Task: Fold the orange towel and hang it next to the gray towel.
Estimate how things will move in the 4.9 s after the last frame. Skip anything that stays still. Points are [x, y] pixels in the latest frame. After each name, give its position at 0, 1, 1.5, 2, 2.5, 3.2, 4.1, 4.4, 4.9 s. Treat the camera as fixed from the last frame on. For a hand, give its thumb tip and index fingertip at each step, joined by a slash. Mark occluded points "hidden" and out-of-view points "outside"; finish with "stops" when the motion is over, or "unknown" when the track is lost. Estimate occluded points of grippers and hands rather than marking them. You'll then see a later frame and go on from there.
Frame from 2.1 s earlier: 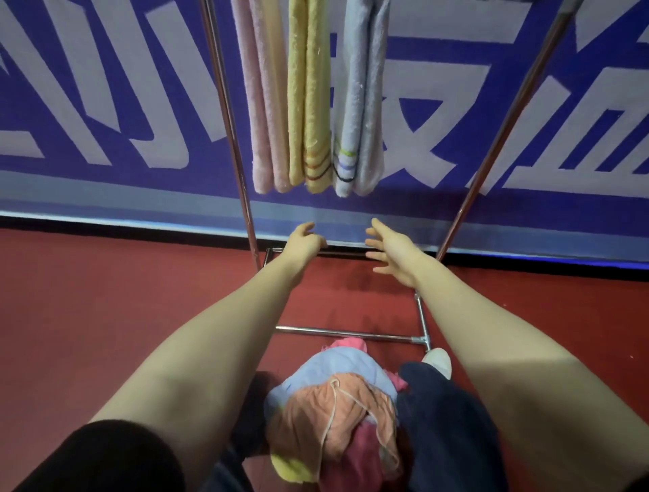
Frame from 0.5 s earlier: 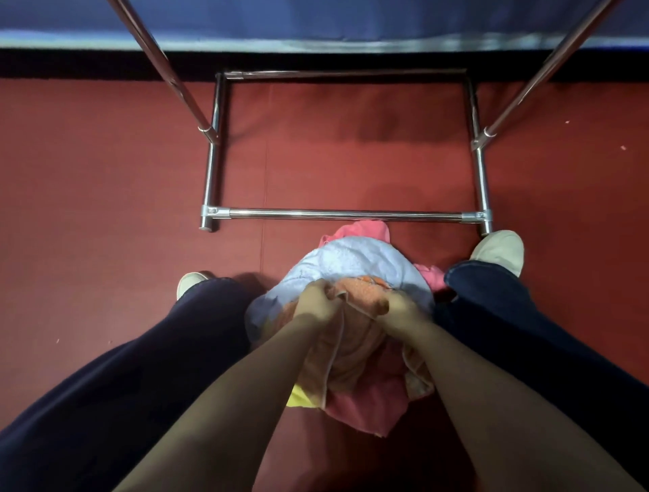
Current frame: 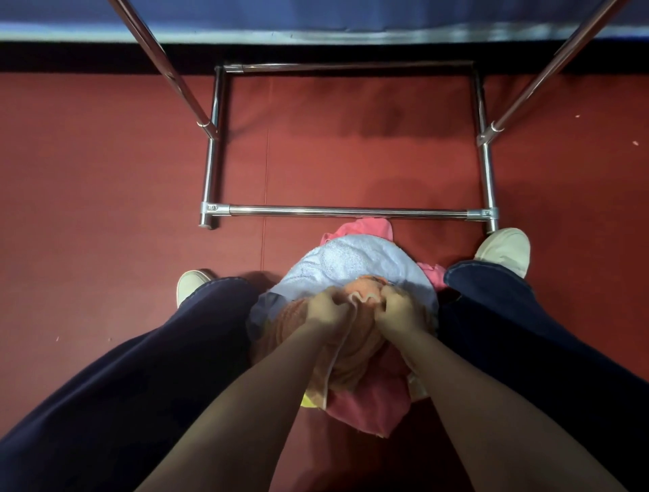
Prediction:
orange patterned towel: [350, 335] outside hidden hidden hidden hidden hidden hidden hidden
left hand: [354, 298]/[350, 306] [362, 419]/[371, 438] unknown

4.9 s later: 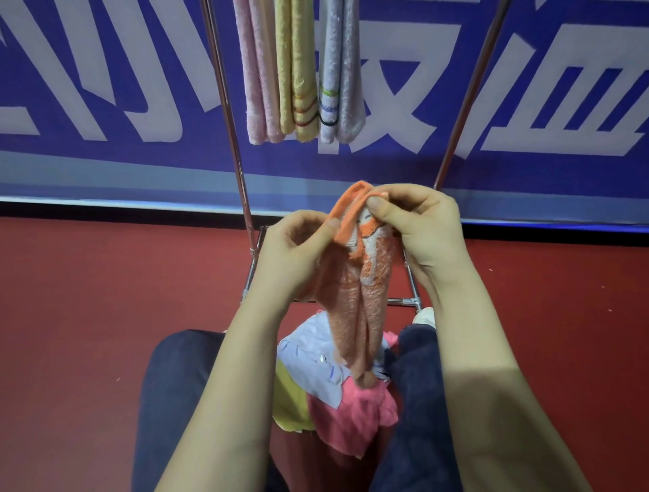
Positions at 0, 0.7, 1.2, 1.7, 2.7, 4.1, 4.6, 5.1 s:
orange patterned towel: [357, 282] [350, 279] [325, 304] [328, 310] [328, 300] [368, 275] [348, 274] [309, 171]
left hand: [335, 219]/[336, 224] [297, 215]/[291, 219] [310, 227]/[310, 220] [319, 219]/[313, 213] [311, 195]/[332, 204] [342, 236]/[332, 239] [307, 182]/[300, 183] outside
right hand: [368, 205]/[369, 196] [407, 204]/[409, 203] [338, 221]/[335, 215] [324, 223]/[326, 215] [334, 217]/[329, 206] [417, 167]/[407, 165] [426, 158]/[416, 161] outside

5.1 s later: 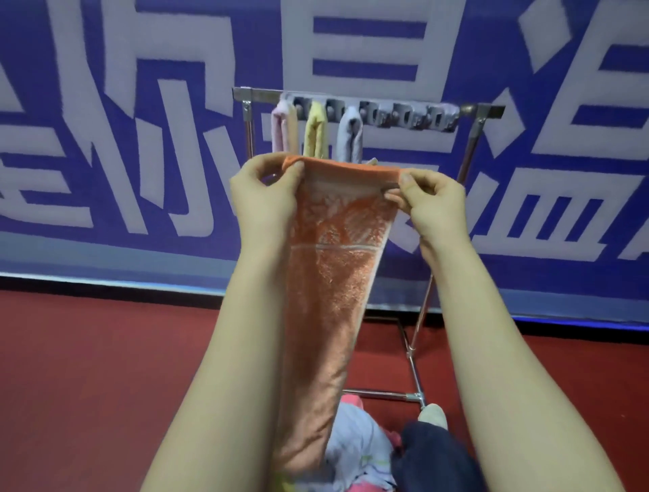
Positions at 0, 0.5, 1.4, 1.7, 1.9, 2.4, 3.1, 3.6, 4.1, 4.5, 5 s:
orange patterned towel: [327, 299] [333, 262] [335, 280] [326, 286] [329, 290] [342, 282] [350, 267] [350, 265] [340, 261] [369, 272] [377, 291]
left hand: [299, 159]/[298, 155] [282, 132]/[280, 131] [317, 141]/[324, 139] [332, 150]/[333, 144] [337, 154]/[336, 149] [302, 126]/[341, 142] [346, 141]/[342, 133] [351, 141]/[347, 139] [319, 131]/[317, 140] [299, 204]/[276, 209] [393, 241]/[390, 237]
right hand: [403, 178]/[399, 175] [393, 137]/[391, 131] [359, 157]/[359, 150] [341, 157]/[338, 149] [341, 159]/[338, 150] [350, 168]/[350, 143] [383, 139]/[375, 132] [380, 149]/[373, 148] [362, 271]/[352, 258] [376, 216]/[372, 206] [398, 252]/[387, 246]

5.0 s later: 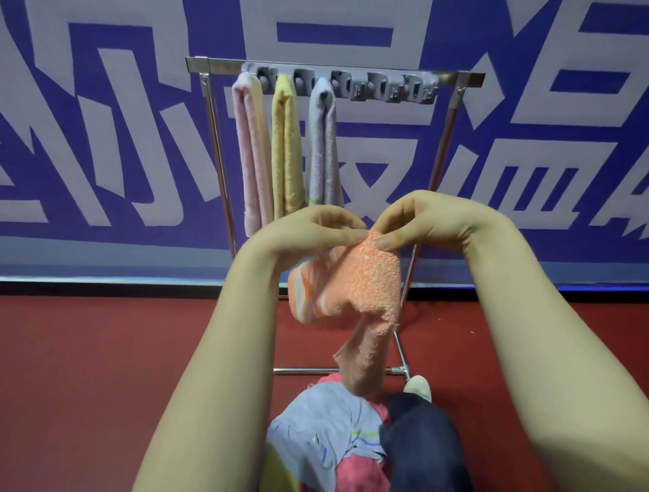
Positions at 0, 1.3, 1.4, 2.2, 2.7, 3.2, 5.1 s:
orange patterned towel: [357, 292] [365, 306] [360, 309] [353, 279] [367, 250] [372, 216] [364, 160]
left hand: [372, 238]/[369, 232] [368, 244]/[361, 258] [363, 245]/[356, 258] [349, 218]/[369, 223] [353, 189]/[366, 200] [372, 133]/[390, 137] unknown
right hand: [378, 249]/[366, 242] [369, 258]/[366, 258] [368, 270]/[363, 277] [353, 205]/[343, 223] [371, 187]/[358, 198] [392, 120]/[377, 137] [361, 84]/[356, 100]

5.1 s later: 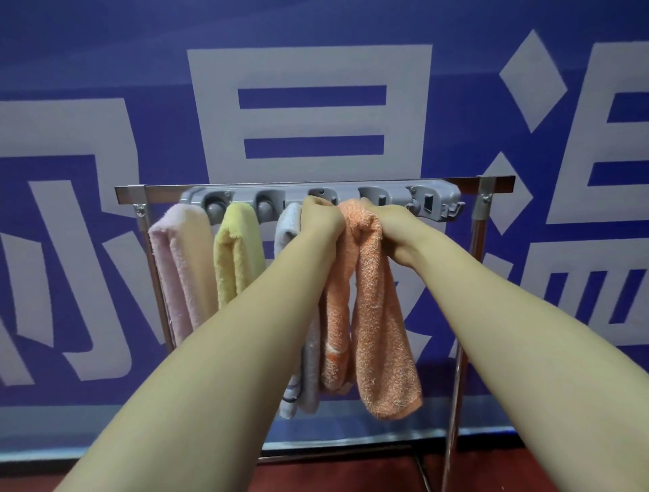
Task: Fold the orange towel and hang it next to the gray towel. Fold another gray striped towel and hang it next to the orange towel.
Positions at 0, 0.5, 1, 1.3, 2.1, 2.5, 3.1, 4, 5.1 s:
orange patterned towel: [367, 304] [371, 328] [374, 335] [366, 348] [361, 321] [358, 315] outside stops
right hand: [351, 203]/[346, 224] [385, 224]/[379, 219] [389, 248]/[377, 222] [371, 300]/[368, 291] [383, 361]/[392, 356] [379, 377]/[377, 361] outside/[367, 408] outside outside

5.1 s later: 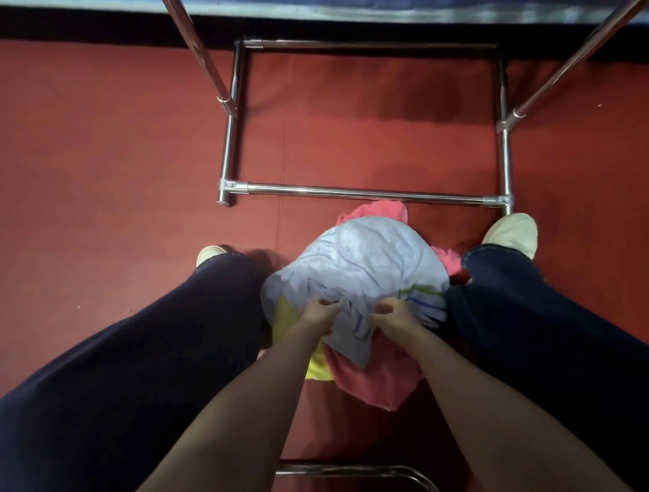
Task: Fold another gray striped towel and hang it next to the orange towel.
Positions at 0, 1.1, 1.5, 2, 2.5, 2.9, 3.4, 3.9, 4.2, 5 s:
gray striped towel: [357, 279] [359, 273] [382, 294] [407, 347] outside outside outside outside outside [401, 430]
left hand: [340, 306]/[339, 309] [360, 263]/[366, 274] [395, 280]/[414, 255] unknown
right hand: [371, 323]/[376, 317] [364, 280]/[368, 285] [426, 234]/[442, 233] unknown

